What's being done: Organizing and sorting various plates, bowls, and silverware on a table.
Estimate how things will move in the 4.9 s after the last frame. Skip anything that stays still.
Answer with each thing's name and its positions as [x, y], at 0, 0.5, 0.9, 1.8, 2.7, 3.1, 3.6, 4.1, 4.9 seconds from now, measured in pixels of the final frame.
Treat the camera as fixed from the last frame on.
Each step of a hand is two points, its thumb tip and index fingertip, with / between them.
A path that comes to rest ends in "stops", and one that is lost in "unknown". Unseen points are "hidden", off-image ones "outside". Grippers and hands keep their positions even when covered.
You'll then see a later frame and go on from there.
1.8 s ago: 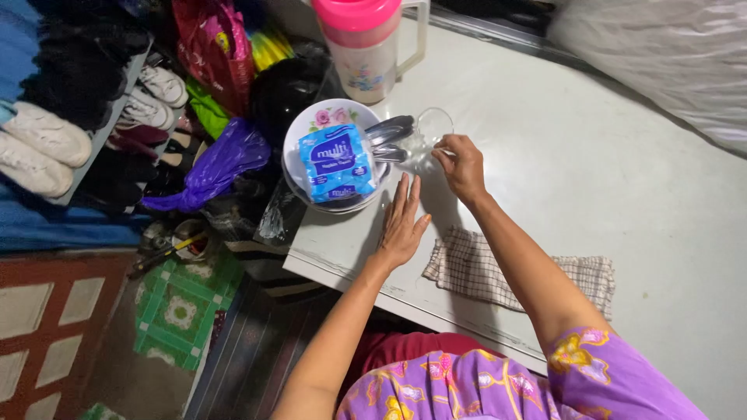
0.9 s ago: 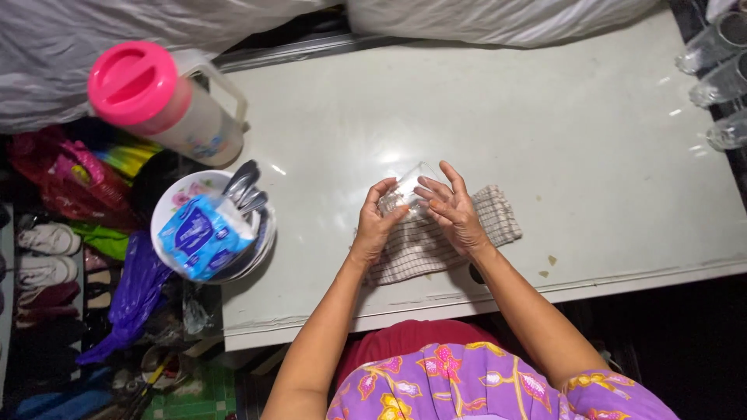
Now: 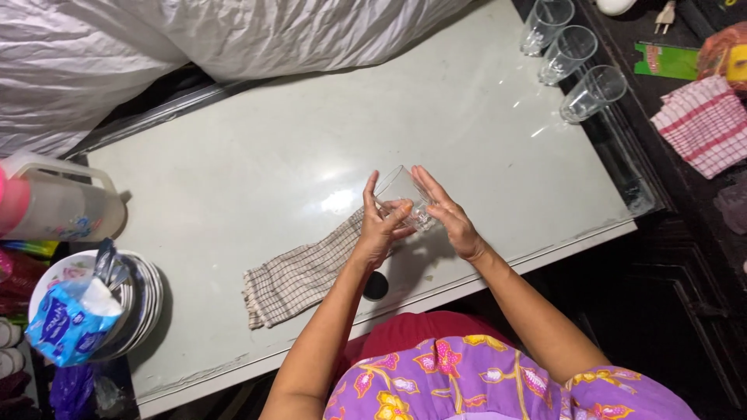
clear drinking glass: [404, 201] [442, 182] [460, 195] [564, 155] [591, 133] stops
floral bowl with napkin pack and cutlery: [74, 307] [74, 307] [74, 307] [74, 307] [74, 307] [74, 307] [74, 307] [74, 307] [71, 286]
left hand: [410, 204]/[375, 174] [422, 193]/[398, 157] [446, 201]/[442, 172] [564, 148]/[551, 137] [501, 166]/[499, 151] [365, 191]/[357, 169] [236, 248]/[228, 233] [127, 316]/[112, 309] [78, 311]/[63, 303]
right hand: [427, 209]/[418, 167] [437, 218]/[462, 158] [454, 224]/[472, 167] [543, 180]/[585, 140] [533, 196]/[568, 177] [426, 180]/[434, 151] [323, 220]/[314, 199] [209, 261]/[205, 244] [117, 265]/[119, 252]

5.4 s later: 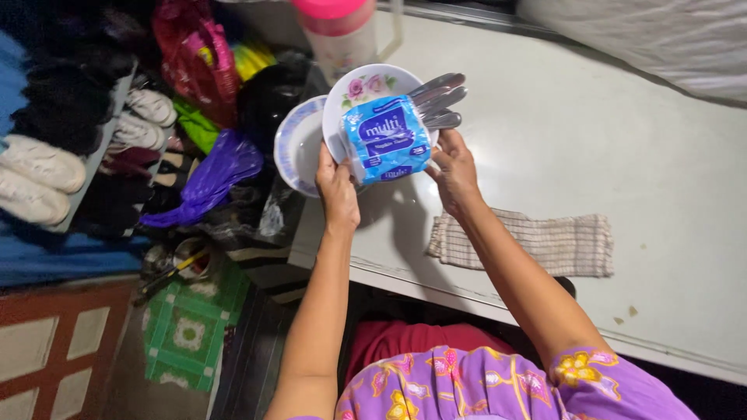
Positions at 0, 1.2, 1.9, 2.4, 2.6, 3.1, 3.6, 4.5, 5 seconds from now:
floral bowl with napkin pack and cutlery: [379, 120] [646, 192] [676, 180] stops
deep plate with wide blue floral rim: [315, 147] [315, 147] [315, 147] [315, 147] [315, 147] [315, 147] [318, 136] [485, 172] [535, 186]
left hand: [349, 159]/[327, 135] [561, 204]/[549, 172] [591, 183]/[585, 158] [550, 179]/[547, 155] [482, 175]/[477, 153] [307, 181]/[272, 169] [305, 182]/[275, 163] [423, 166]/[427, 155] [468, 174]/[464, 156]
right hand: [425, 155]/[434, 118] [651, 227]/[674, 201] [677, 227]/[694, 208] [691, 202]/[726, 178] [612, 185]/[636, 159] [395, 167]/[398, 143] [362, 157]/[376, 128] [537, 170]/[545, 146] [561, 204]/[569, 197]

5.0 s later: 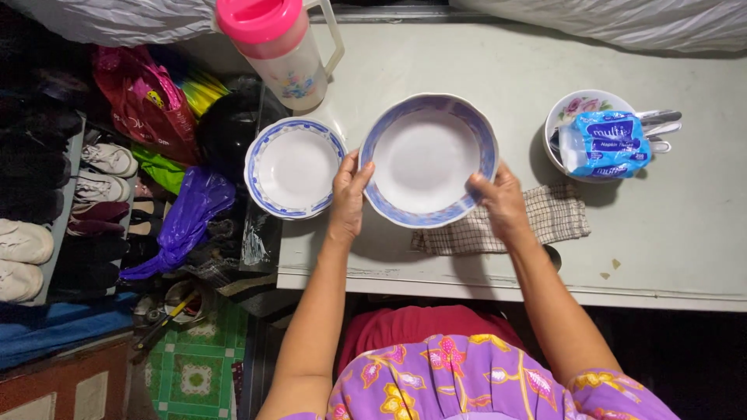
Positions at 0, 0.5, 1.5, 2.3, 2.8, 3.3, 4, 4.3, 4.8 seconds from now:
deep plate with wide blue floral rim: [428, 162] [436, 179] [579, 189] [690, 237] [684, 236] [679, 239] [722, 237] stops
left hand: [370, 162]/[366, 146] [382, 186]/[380, 167] [503, 187]/[505, 162] [624, 228]/[622, 201] [616, 237]/[617, 210] [607, 249]/[617, 220] [542, 185]/[553, 162] [474, 182]/[481, 162] [331, 192]/[323, 170]
right hand: [471, 174]/[476, 166] [499, 145]/[499, 130] [649, 191]/[641, 179] [702, 274]/[737, 256] [701, 270]/[735, 248] [703, 270]/[734, 247] [635, 190]/[654, 164] [557, 186]/[565, 160] [420, 185]/[415, 162]

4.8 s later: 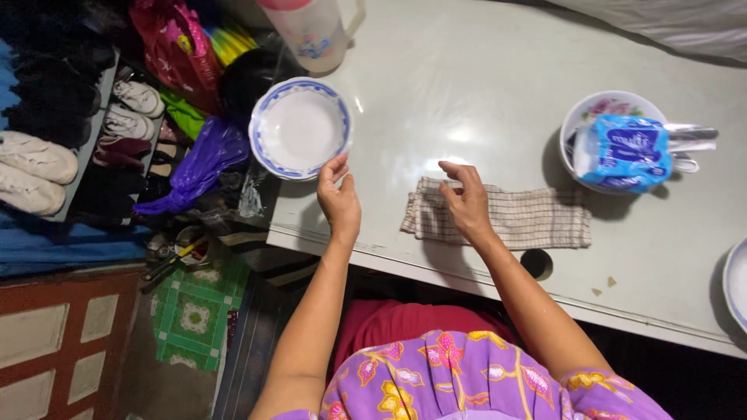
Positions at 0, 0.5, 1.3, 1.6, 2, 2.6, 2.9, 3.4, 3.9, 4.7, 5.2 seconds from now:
deep plate with blue scalloped pattern: [300, 128] [300, 128] [284, 128] [278, 128] [276, 128] [280, 123] [299, 118] [390, 154] [485, 183] [604, 208] [731, 247]
left hand: [349, 178]/[345, 155] [286, 170]/[250, 163] [286, 170]/[254, 156] [283, 172]/[249, 155] [284, 174]/[242, 164] [276, 167]/[242, 147] [292, 164]/[257, 141] [329, 153]/[336, 138] [417, 167]/[427, 163] [523, 172]/[524, 165] [616, 231]/[622, 208]
right hand: [440, 187]/[440, 162] [348, 142]/[353, 125] [334, 144]/[340, 112] [331, 148]/[338, 114] [330, 155]/[343, 114] [335, 161]/[346, 123] [353, 155]/[370, 119] [443, 170]/[457, 136] [542, 186]/[542, 173] [639, 217]/[638, 207] outside

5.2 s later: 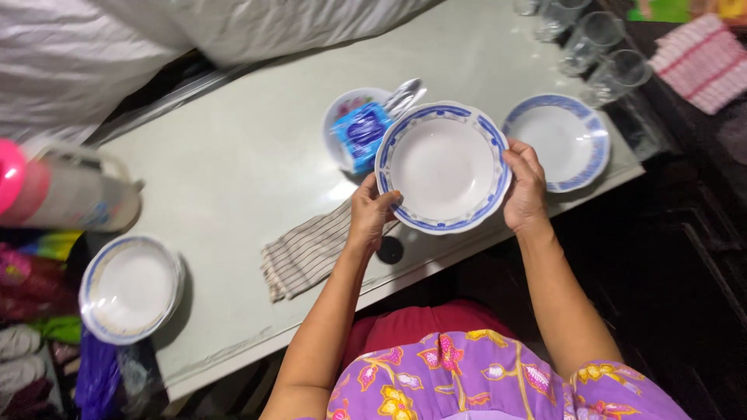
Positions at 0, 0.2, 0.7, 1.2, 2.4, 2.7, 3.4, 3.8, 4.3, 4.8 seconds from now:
deep plate with blue scalloped pattern: [444, 168] [480, 161] [518, 166] [516, 165] [559, 148] stops
deep plate with blue and beige rim: [130, 288] [130, 288] [130, 288] [130, 288] [130, 288] [130, 288] [130, 288] [113, 309] [145, 293] [198, 248]
left hand: [397, 195]/[391, 173] [436, 191]/[428, 169] [470, 193]/[463, 176] [474, 188]/[457, 170] [335, 202]/[323, 178] [256, 242]/[239, 225] [158, 312]/[119, 313] [146, 323]/[110, 320] [118, 291]/[136, 277] [170, 269]/[187, 254]
right hand: [509, 150]/[509, 142] [514, 185]/[536, 162] [552, 186]/[573, 164] [553, 188]/[571, 169] [402, 184]/[395, 157] [328, 217]/[313, 195] [199, 278]/[191, 259] [170, 289]/[164, 259] [206, 239]/[190, 215] [269, 235]/[276, 210]

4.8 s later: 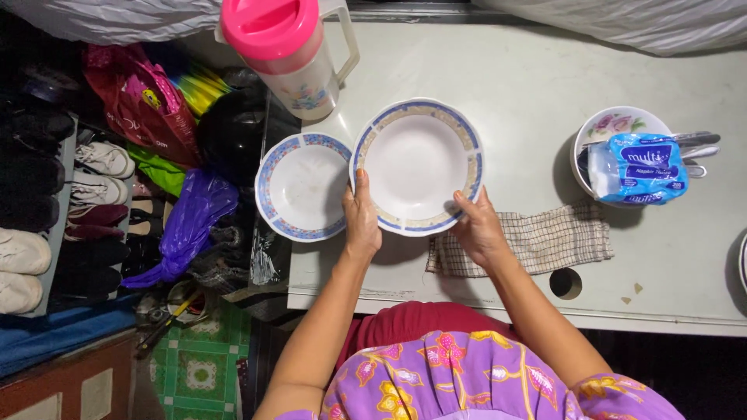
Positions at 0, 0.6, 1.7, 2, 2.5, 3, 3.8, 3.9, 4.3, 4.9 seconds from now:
deep plate with blue and beige rim: [417, 167] [472, 230] [615, 222] [697, 224] [717, 269] [712, 267] [743, 262] stops
left hand: [365, 169]/[373, 164] [430, 177]/[441, 178] [543, 214]/[543, 191] [624, 225]/[622, 205] [670, 254]/[660, 236] [672, 249]/[656, 227] [660, 245]/[671, 220] [646, 231]/[662, 203] [492, 197]/[496, 171] [304, 210]/[279, 192]
right hand: [456, 190]/[461, 169] [520, 178]/[503, 176] [674, 235]/[666, 219] [703, 274]/[728, 261] [728, 313]/outside [724, 311]/outside [707, 272]/[733, 257] [687, 255]/[711, 233] [557, 215]/[562, 186] [387, 202]/[383, 178]

